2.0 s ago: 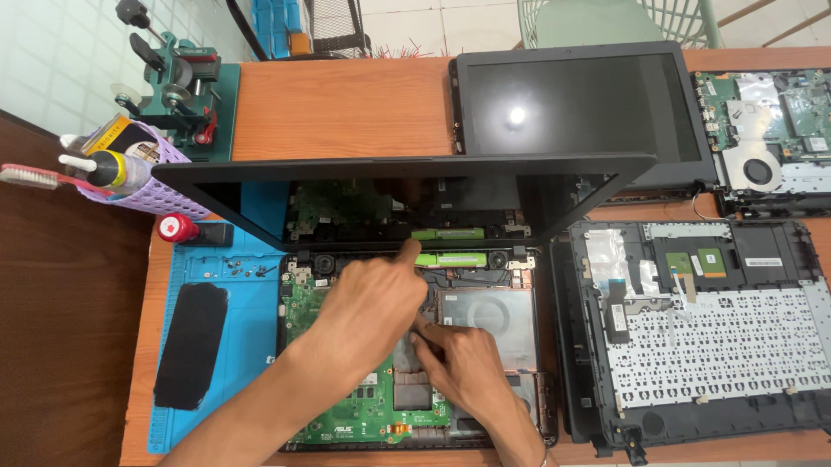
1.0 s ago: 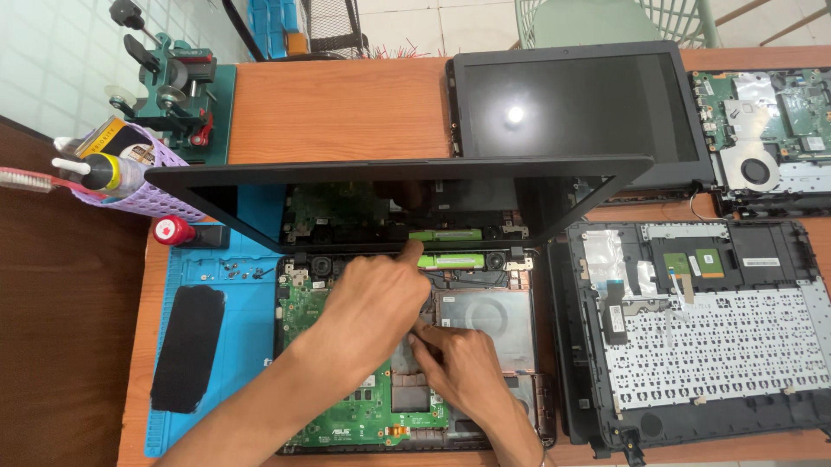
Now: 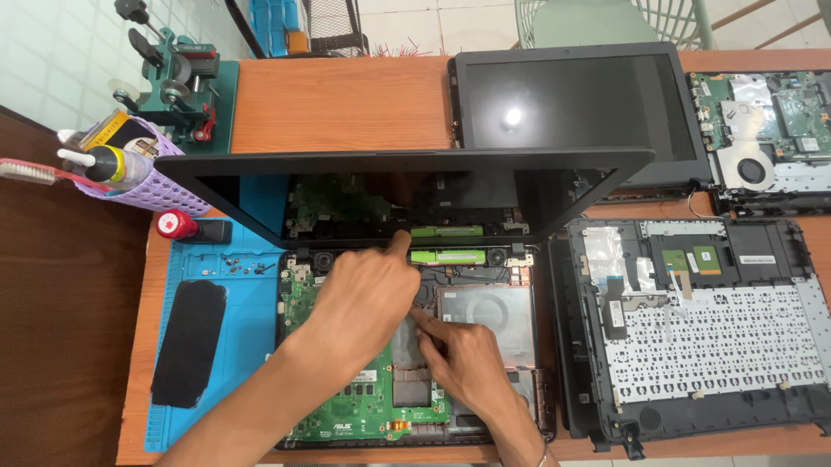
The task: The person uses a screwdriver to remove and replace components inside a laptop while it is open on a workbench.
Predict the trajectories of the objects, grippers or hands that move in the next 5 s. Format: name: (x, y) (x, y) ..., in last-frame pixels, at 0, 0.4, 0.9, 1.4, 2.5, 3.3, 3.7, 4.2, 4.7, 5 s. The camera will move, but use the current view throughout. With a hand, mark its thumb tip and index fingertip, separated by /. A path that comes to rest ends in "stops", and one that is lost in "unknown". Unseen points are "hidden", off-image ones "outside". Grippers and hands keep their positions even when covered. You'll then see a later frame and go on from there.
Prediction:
left hand: (385, 292)/(388, 266) (374, 295)/(379, 276) (383, 307)/(384, 297) (386, 311)/(387, 301) (389, 324)/(397, 306) (392, 328)/(396, 311) (373, 320)/(384, 299) (367, 322)/(384, 297) (364, 319)/(383, 294) (359, 323)/(379, 295)
right hand: (424, 336)/(414, 308) (426, 335)/(415, 308) (425, 331)/(417, 310) (426, 333)/(417, 311) (431, 333)/(427, 329) (431, 334)/(429, 328) (433, 332)/(421, 310) stops

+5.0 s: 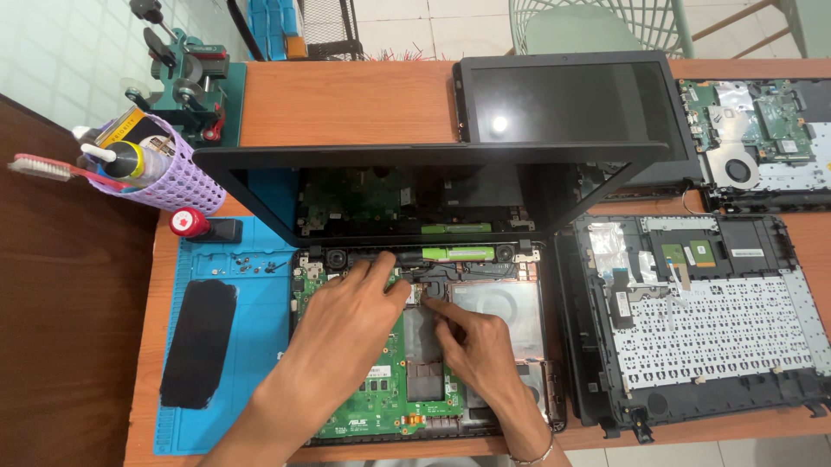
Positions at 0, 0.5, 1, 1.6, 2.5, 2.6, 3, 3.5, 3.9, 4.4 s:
lime green precision screwdriver: hidden hidden (377, 313) (234, 343) (237, 316) (233, 318) (205, 323) (203, 318) (192, 310) (197, 312)
left hand: (375, 315)/(395, 287) (374, 313)/(388, 291) (368, 325)/(362, 311) (237, 347)/(235, 334) (243, 318)/(236, 311) (237, 321)/(231, 313) (210, 319)/(206, 312) (208, 315)/(203, 305) (204, 303)/(189, 299) (207, 306)/(191, 304)
right hand: (441, 319)/(429, 299) (440, 324)/(428, 303) (428, 324)/(424, 305) (336, 321)/(332, 289) (300, 309)/(297, 266) (299, 308)/(298, 266) (293, 306)/(288, 259) (288, 303)/(281, 265) (283, 299)/(274, 260) (283, 297)/(271, 261)

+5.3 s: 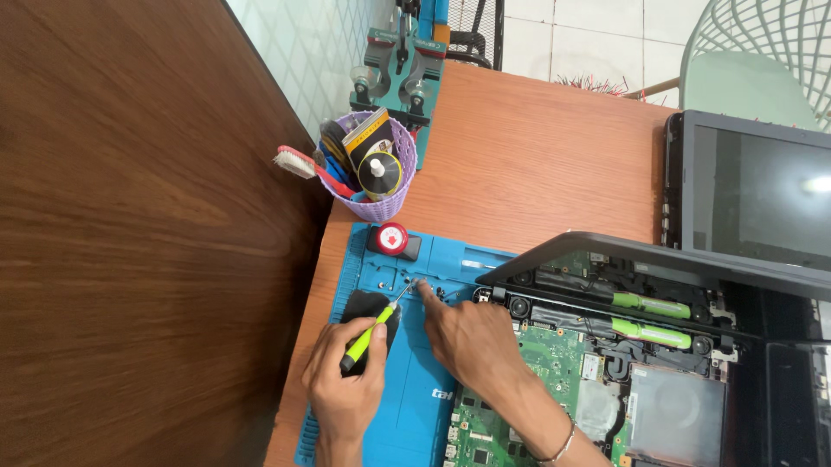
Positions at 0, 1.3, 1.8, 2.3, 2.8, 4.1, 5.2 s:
lime green precision screwdriver: (371, 335) (366, 336) (363, 348) (425, 392) (529, 417) (585, 403) hidden
left hand: (381, 327)/(371, 320) (371, 332)/(363, 327) (363, 340)/(360, 338) (427, 382)/(422, 381) (547, 416)/(532, 408) (604, 405)/(588, 398) (579, 413)/(593, 388)
right hand: (434, 323)/(425, 280) (421, 299)/(424, 278) (434, 316)/(441, 306) (499, 371)/(506, 366) (568, 404)/(572, 390) (597, 399)/(595, 379) (604, 399)/(599, 373)

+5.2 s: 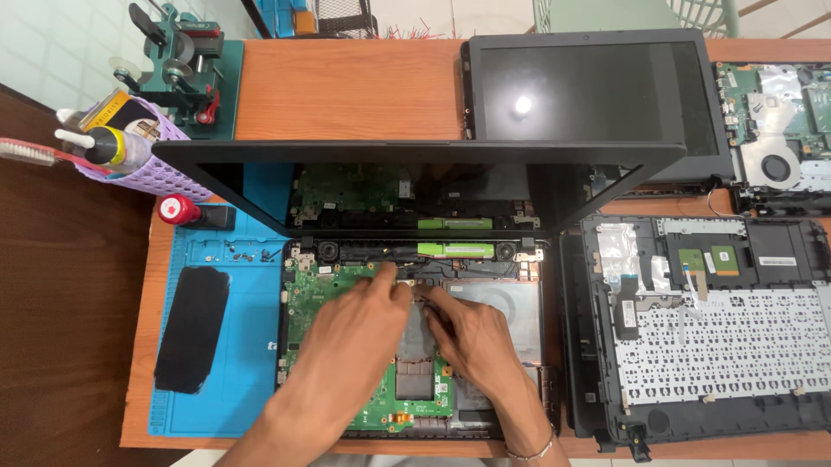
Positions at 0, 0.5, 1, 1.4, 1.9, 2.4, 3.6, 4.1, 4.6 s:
left hand: (372, 327)/(386, 302) (385, 320)/(396, 296) (389, 316)/(391, 300) (382, 311)/(386, 296) (374, 326)/(390, 291) (392, 325)/(407, 298) (387, 313)/(393, 297) (381, 317)/(391, 291) (374, 312)/(386, 286)
right hand: (430, 315)/(422, 293) (431, 319)/(430, 304) (432, 317)/(430, 302) (433, 316)/(426, 295) (433, 315)/(428, 295) (433, 315)/(437, 307) (433, 317)/(434, 304) (432, 316)/(425, 288) (428, 314)/(423, 290)

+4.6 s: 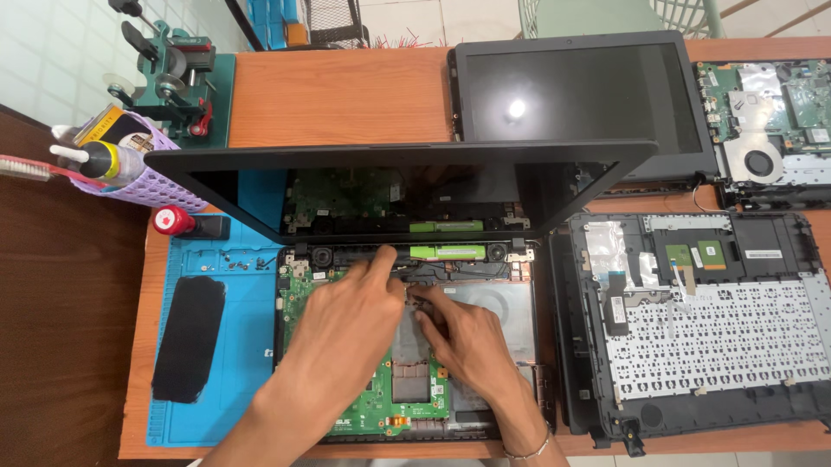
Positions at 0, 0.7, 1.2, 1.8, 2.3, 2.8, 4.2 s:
left hand: (364, 316)/(375, 290) (376, 316)/(385, 297) (371, 315)/(380, 301) (355, 305)/(366, 291) (364, 290)/(372, 283) (368, 288)/(374, 282) (371, 288)/(382, 276)

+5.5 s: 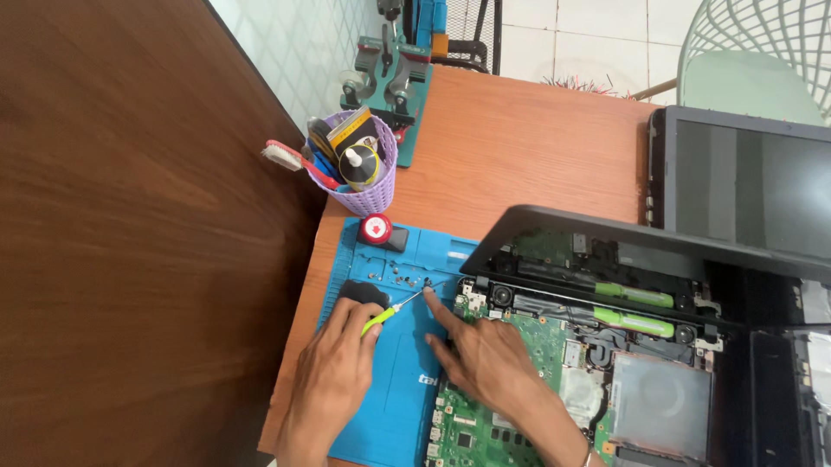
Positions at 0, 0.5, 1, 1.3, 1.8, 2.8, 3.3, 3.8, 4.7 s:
lime green precision screwdriver: (378, 320) (370, 318) (361, 316) (362, 317) (361, 319) (386, 301) (388, 300) (372, 304) (366, 304)
left hand: (377, 326)/(377, 315) (365, 325)/(368, 315) (348, 319)/(352, 313) (348, 321)/(352, 313) (349, 321)/(354, 313) (400, 301)/(386, 288) (400, 299)/(388, 289) (374, 301)/(369, 291) (368, 301)/(364, 293)
right hand: (433, 341)/(430, 286) (432, 336)/(429, 286) (428, 339)/(431, 286) (431, 338)/(432, 285) (437, 332)/(442, 284) (441, 333)/(445, 284) (443, 335)/(447, 288) (434, 305)/(438, 277) (436, 300)/(435, 287)

